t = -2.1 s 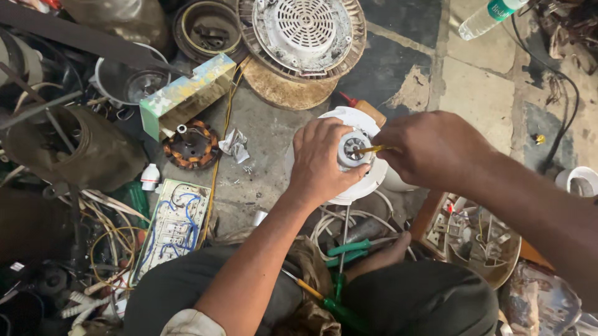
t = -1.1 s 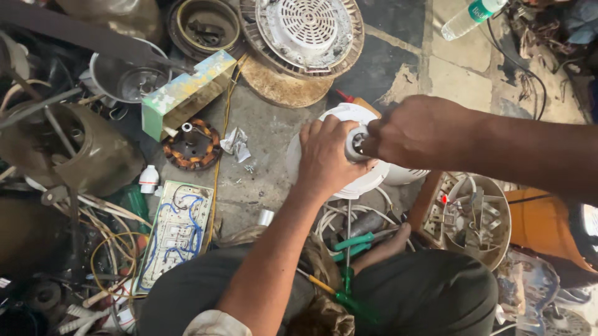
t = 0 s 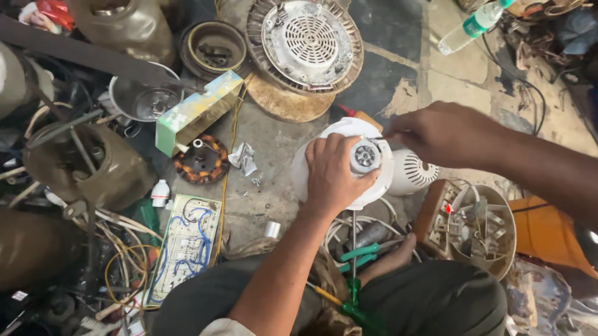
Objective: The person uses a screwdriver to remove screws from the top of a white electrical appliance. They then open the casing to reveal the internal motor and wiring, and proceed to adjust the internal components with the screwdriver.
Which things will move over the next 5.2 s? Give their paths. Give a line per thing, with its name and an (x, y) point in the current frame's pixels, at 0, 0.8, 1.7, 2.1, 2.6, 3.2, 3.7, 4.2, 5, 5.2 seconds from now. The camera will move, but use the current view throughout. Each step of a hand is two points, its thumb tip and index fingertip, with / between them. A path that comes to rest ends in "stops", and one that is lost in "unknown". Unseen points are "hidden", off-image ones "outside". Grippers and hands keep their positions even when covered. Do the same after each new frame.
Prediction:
white mixer motor base: (353, 166) (353, 163) (348, 162) (349, 162) (352, 164) (355, 165) (353, 164) (354, 165) (359, 181) (351, 176)
small yellow screwdriver: (381, 138) (372, 149) (365, 148) (371, 147) (406, 133) (383, 146) (370, 143) (386, 153) (405, 164) (413, 161)
left hand: (377, 173)/(360, 138) (378, 170)/(355, 134) (381, 168)/(359, 135) (382, 170)/(361, 134) (375, 169)/(353, 140) (375, 169)/(355, 135) (372, 167)/(355, 132) (377, 170)/(360, 134) (377, 182)/(384, 151) (378, 131)/(362, 124)
right hand: (396, 144)/(387, 137) (391, 159)/(375, 149) (395, 150)/(379, 153) (378, 153)/(384, 152) (409, 147)/(400, 135) (396, 154)/(383, 148) (400, 143)/(394, 142) (392, 146)/(395, 145) (415, 171)/(407, 170) (424, 167)/(414, 169)

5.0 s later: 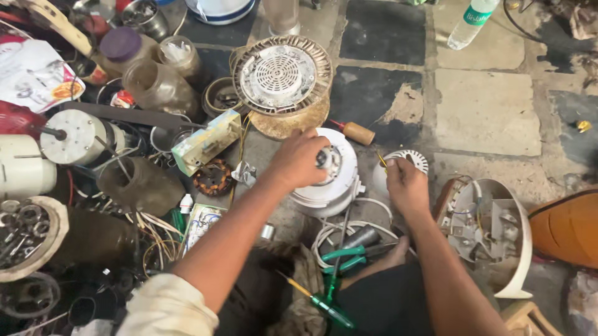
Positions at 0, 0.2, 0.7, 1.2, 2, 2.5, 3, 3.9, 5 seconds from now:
white mixer motor base: (327, 177) (321, 174) (323, 176) (319, 177) (316, 167) (316, 167) (316, 167) (316, 170) (332, 191)
small yellow screwdriver: (382, 161) (383, 155) (384, 155) (379, 155) (376, 149) (366, 167) (367, 194) hidden hidden
left hand: (324, 173)/(328, 146) (315, 130)/(305, 128) (321, 170)/(312, 145) (312, 176)/(312, 149) (227, 250)/(210, 231) (188, 292)/(177, 266) (189, 291)/(178, 266) (284, 209)/(278, 196) (288, 162)/(291, 183)
right hand: (391, 164)/(389, 166) (392, 158)/(389, 163) (392, 156)/(390, 162) (389, 156)/(387, 159) (385, 152)/(384, 156) (368, 169)/(371, 164) (371, 205)/(375, 199) (303, 166)/(327, 138) (341, 227)/(361, 205)

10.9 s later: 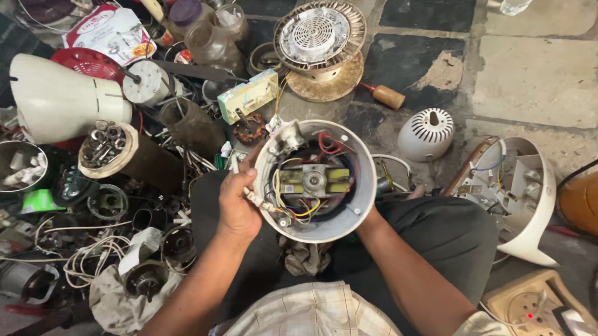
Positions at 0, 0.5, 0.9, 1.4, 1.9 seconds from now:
white mixer motor base: (315, 181) (305, 182) (308, 186) (311, 190) (303, 190)
left hand: (248, 173)/(267, 146) (253, 191)/(249, 177) (236, 178)/(207, 154) (301, 156)/(302, 126) (309, 167)/(310, 161)

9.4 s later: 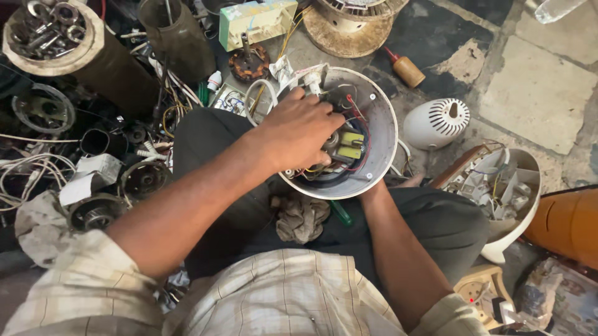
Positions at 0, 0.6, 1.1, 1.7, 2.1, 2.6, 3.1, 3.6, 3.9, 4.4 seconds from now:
white mixer motor base: (335, 133) (331, 137) (330, 141) (331, 142) (329, 143) (329, 140) (331, 136) (328, 139) (326, 138) (323, 137)
left hand: (328, 162)/(337, 122) (324, 158)/(324, 129) (310, 160)/(332, 123) (313, 163)/(331, 123) (317, 160)/(332, 116) (313, 146)/(330, 121) (312, 149)/(334, 123) (312, 154)/(331, 119) (310, 154)/(331, 127) (310, 156)/(331, 129)

